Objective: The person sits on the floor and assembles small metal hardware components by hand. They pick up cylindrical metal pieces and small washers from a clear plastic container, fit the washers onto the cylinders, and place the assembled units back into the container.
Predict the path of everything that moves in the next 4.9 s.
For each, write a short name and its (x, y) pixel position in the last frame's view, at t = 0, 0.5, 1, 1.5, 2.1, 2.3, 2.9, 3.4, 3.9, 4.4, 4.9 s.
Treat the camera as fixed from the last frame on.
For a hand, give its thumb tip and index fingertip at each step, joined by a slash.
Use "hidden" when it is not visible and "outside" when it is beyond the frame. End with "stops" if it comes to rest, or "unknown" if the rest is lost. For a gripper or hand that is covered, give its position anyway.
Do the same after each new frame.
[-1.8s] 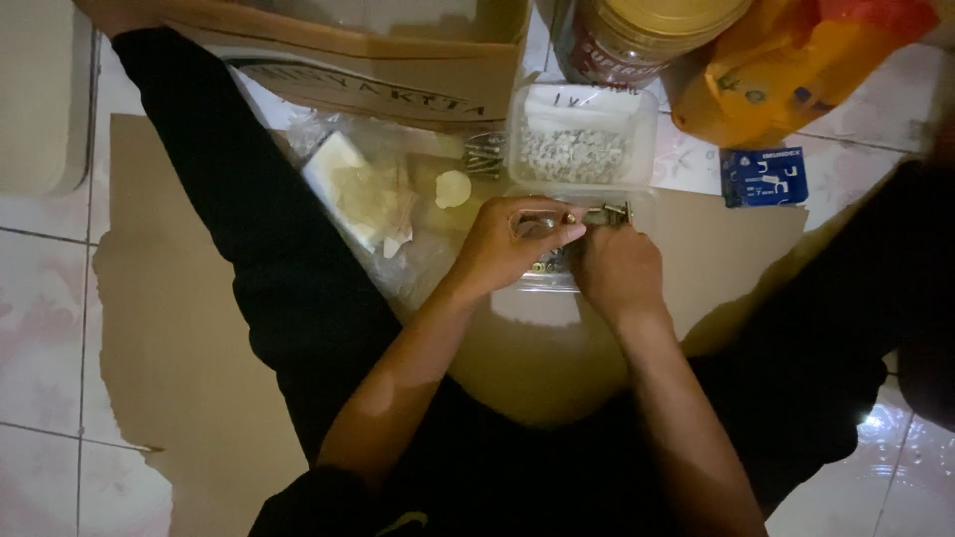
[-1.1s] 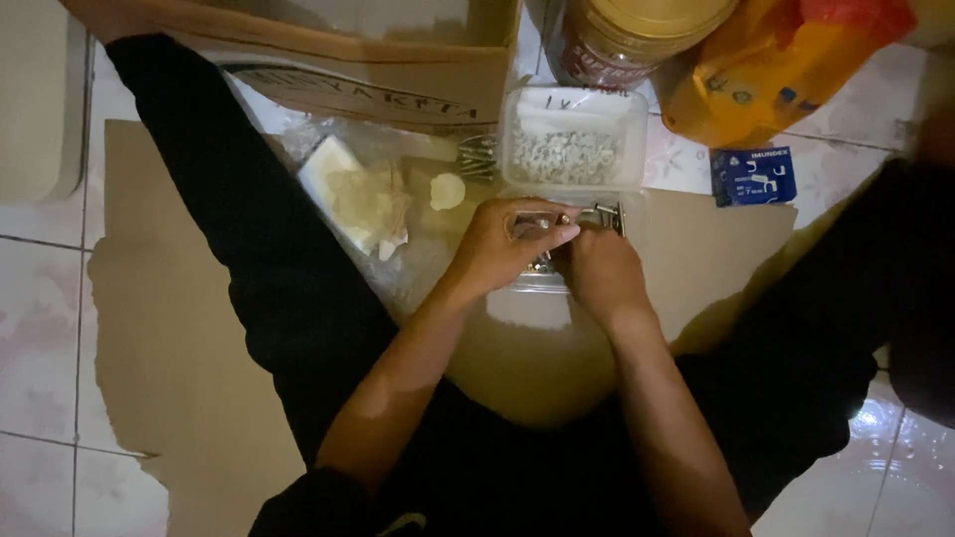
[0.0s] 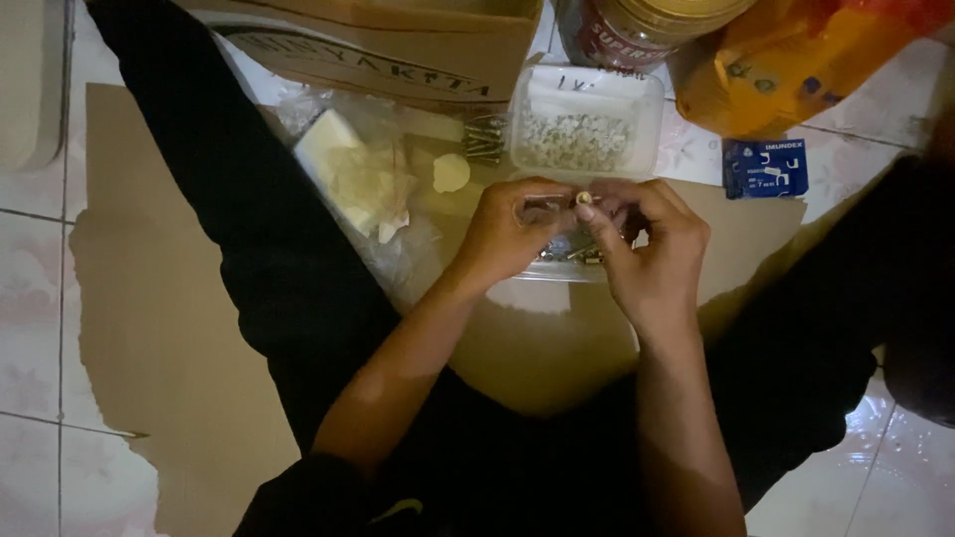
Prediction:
small clear plastic bag of metal parts: (536, 212) (519, 199) (520, 202) (537, 216) (536, 213) (535, 220) (539, 219) (534, 226) (542, 228) (536, 236) (537, 235)
metal cylinder bolt: (582, 201) (565, 176) (566, 185) (582, 206) (584, 200) (583, 199) (584, 202) (587, 215) (596, 211) (587, 225) (591, 220)
left hand: (574, 218)/(578, 192) (576, 197)/(570, 172) (576, 202)/(572, 178) (577, 215)/(577, 193) (575, 213)/(582, 188) (575, 213)/(574, 192) (578, 216)/(577, 193) (576, 217)/(582, 195) (584, 209)/(599, 192) (580, 228)/(589, 221) (571, 228)/(586, 217)
right hand: (579, 205)/(593, 187) (537, 251)/(525, 246) (551, 246)/(538, 231) (593, 215)/(601, 198) (589, 212)/(592, 193) (593, 209)/(594, 188) (567, 221)/(580, 191) (571, 223)/(592, 210) (589, 218)/(603, 207) (597, 225)/(595, 220) (577, 229)/(594, 205)

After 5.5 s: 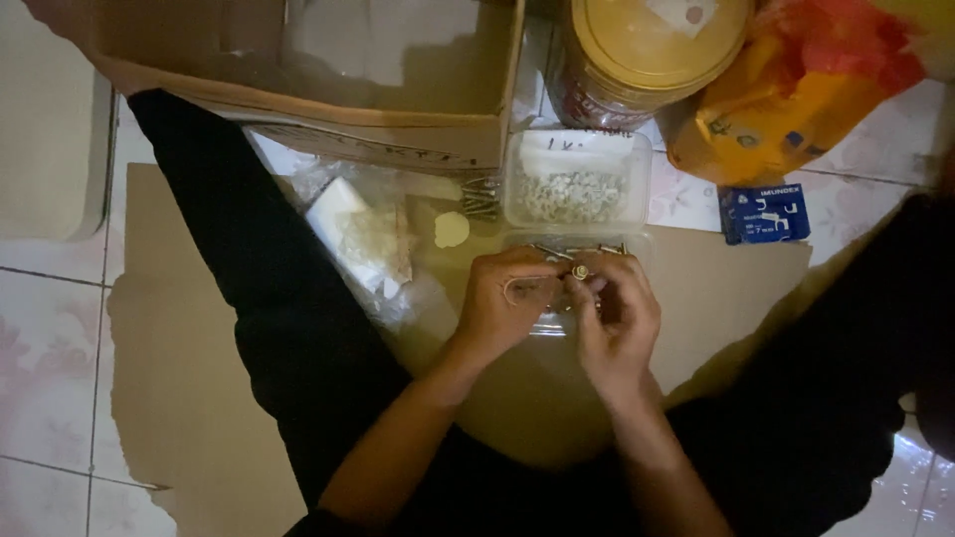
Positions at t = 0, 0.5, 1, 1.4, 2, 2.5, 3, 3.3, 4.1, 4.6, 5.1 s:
small clear plastic bag of metal parts: (525, 291) (522, 290) (524, 293) (545, 294) (537, 298) (535, 285) (523, 284) (515, 275) (505, 279) stops
left hand: (558, 276)/(565, 276) (560, 281)/(575, 275) (574, 288)/(574, 275) (582, 302)/(582, 275) (570, 296)/(575, 282) (572, 273)/(576, 275) (519, 256)/(557, 244) (502, 242)/(532, 237) (490, 232)/(515, 227) (497, 236)/(519, 230) (499, 235)/(522, 232)
right hand: (579, 276)/(581, 268) (578, 272)/(593, 277) (569, 281)/(578, 275) (586, 287)/(601, 281) (560, 285)/(560, 273) (609, 281)/(618, 260) (586, 282)/(589, 266) (582, 262)/(587, 257) (546, 292)/(544, 276) (592, 292)/(589, 286) (568, 291)/(563, 267)

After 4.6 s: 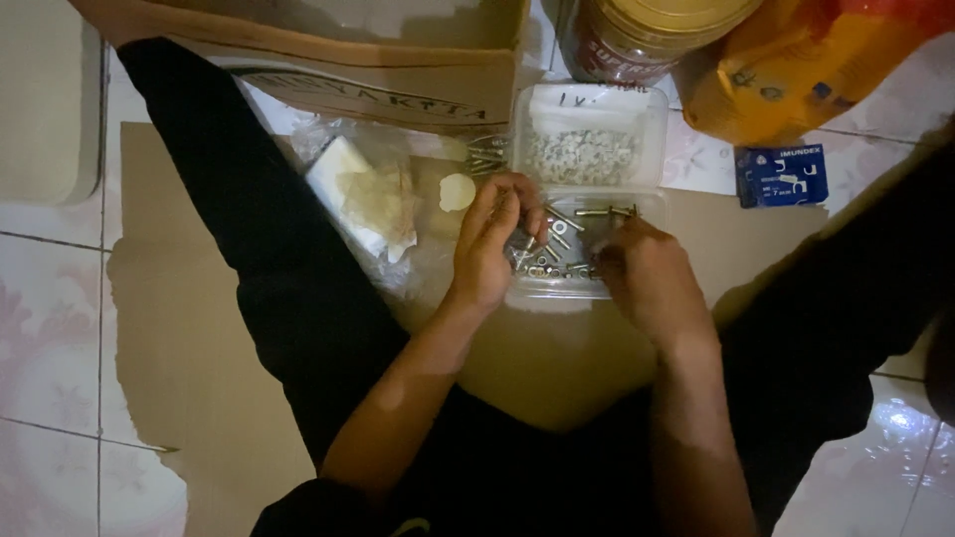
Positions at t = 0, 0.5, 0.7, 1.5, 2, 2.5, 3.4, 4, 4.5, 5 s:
small clear plastic bag of metal parts: (519, 242) (519, 236) (520, 221) (532, 235) (538, 239) (549, 254) (555, 275) (544, 246) (533, 236) (539, 240)
metal cylinder bolt: hidden hidden (602, 222) (645, 209) (616, 215) (614, 216) (572, 224) (592, 240) (568, 223) (577, 224)
left hand: (509, 192)/(531, 187) (510, 191)/(534, 189) (544, 212)/(550, 201) (579, 230)/(571, 213) (585, 239)/(576, 220) (592, 246)/(585, 227) (569, 226)/(575, 219) (589, 253)/(584, 232) (576, 237)/(560, 221) (575, 239)/(570, 223)
right hand: (604, 255)/(601, 249) (579, 254)/(574, 229) (599, 226)/(604, 202) (668, 202)/(683, 204) (637, 216)/(660, 210) (612, 223)/(636, 220) (580, 253)/(608, 254) (577, 237)/(593, 231) (604, 265)/(596, 264) (587, 227)/(599, 218)

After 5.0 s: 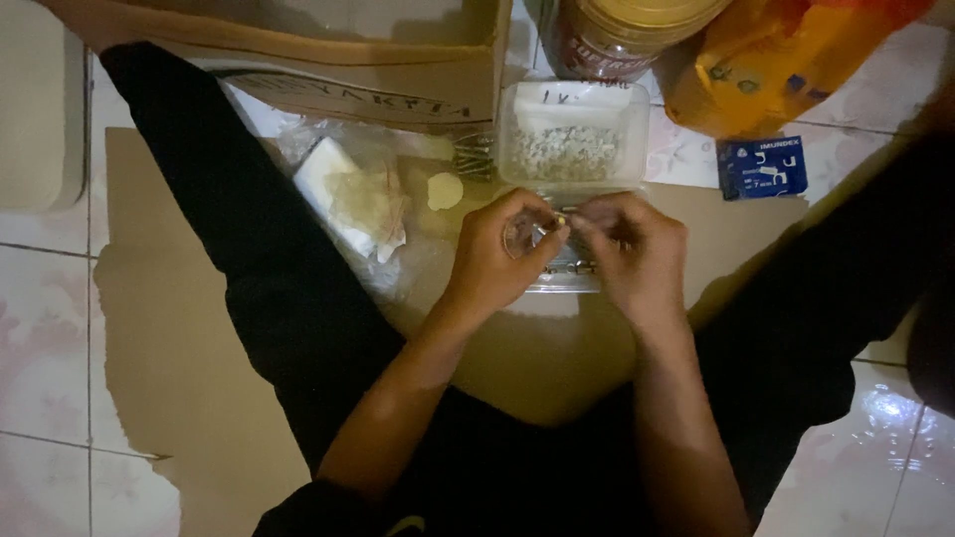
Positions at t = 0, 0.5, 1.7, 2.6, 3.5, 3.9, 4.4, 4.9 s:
small clear plastic bag of metal parts: (524, 236) (528, 238) (514, 226) (521, 251) (529, 238) (552, 265) (582, 292) (818, 233)
metal cylinder bolt: (561, 219) (564, 218) (546, 208) (574, 197) (575, 234) (600, 269) (643, 327) (910, 296)
left hand: (559, 234)/(554, 217) (566, 239)/(563, 228) (556, 225)/(548, 208) (552, 200)/(539, 186) (580, 249)/(572, 228) (607, 301)/(593, 277) (629, 332)/(625, 292) (888, 340)/(870, 282)
right hand: (571, 222)/(582, 213) (574, 230)/(574, 217) (562, 235)/(561, 222) (592, 210)/(605, 208) (578, 243)/(585, 234) (599, 282)/(608, 276) (631, 382)/(648, 325) (754, 352)/(921, 332)

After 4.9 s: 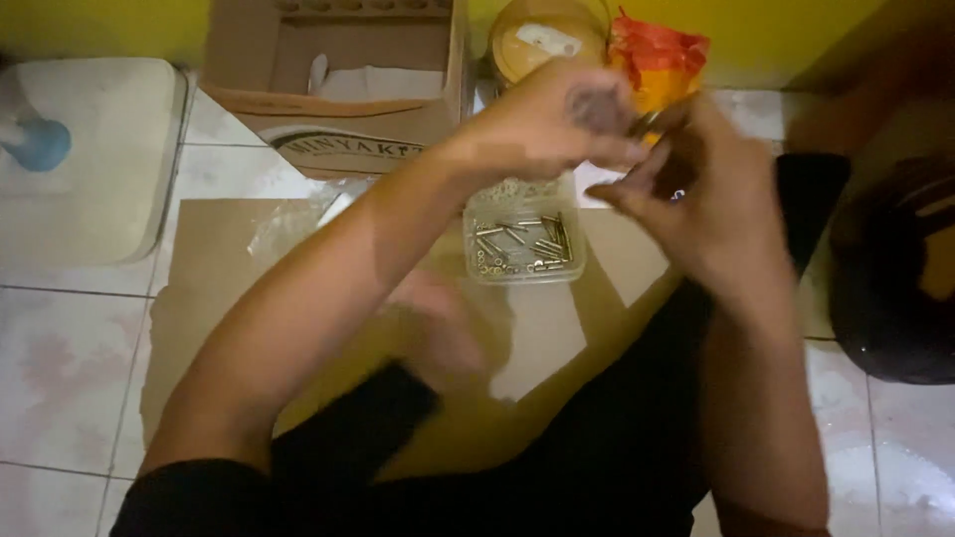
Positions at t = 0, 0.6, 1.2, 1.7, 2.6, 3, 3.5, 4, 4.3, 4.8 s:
small clear plastic bag of metal parts: (594, 109) (547, 179) (514, 184) (510, 177) (495, 173) (488, 166) (485, 168) (489, 171) (493, 175) (501, 185)
metal cylinder bolt: (645, 131) (584, 178) (555, 173) (549, 171) (534, 158) (525, 149) (524, 150) (526, 154) (533, 160) (538, 165)
left hand: (646, 159)/(630, 133) (589, 196)/(587, 176) (557, 183)/(550, 170) (542, 177)/(544, 165) (531, 171)/(529, 156) (526, 160)/(524, 145) (523, 164)/(521, 150) (527, 166)/(523, 154) (530, 168)/(528, 158) (537, 180)/(535, 167)
right hand: (596, 195)/(654, 147) (586, 200)/(605, 191) (575, 164)/(583, 163) (552, 180)/(556, 172) (532, 208)/(533, 192) (508, 249)/(510, 239) (503, 247)/(508, 247) (502, 238)/(503, 236) (550, 172)/(549, 160) (543, 163)/(537, 152)

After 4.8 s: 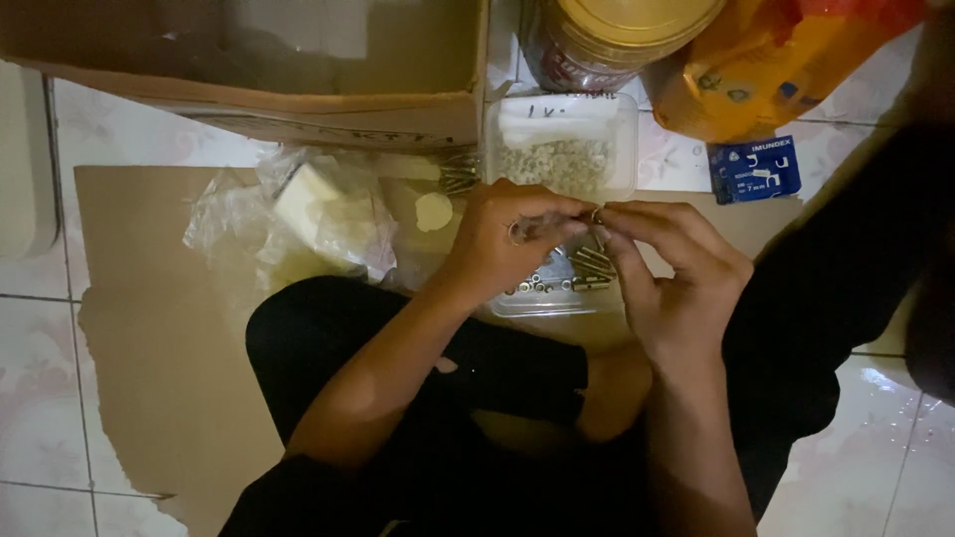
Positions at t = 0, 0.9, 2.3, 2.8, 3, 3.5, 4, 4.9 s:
small clear plastic bag of metal parts: (531, 230) (530, 235) (537, 232) (534, 233) (532, 235) (545, 225) (546, 232) (557, 230)
left hand: (587, 227)/(587, 209) (581, 228)/(588, 217) (588, 229)/(591, 210) (587, 231)/(591, 219) (586, 232)/(588, 226) (592, 232)/(585, 212) (576, 259)/(588, 194) (587, 245)/(590, 203)
right hand: (605, 219)/(600, 212) (600, 219)/(601, 203) (598, 223)/(624, 218) (599, 225)/(601, 218) (585, 229)/(605, 226) (632, 210)/(634, 213) (576, 247)/(570, 253) (635, 193)/(675, 141)

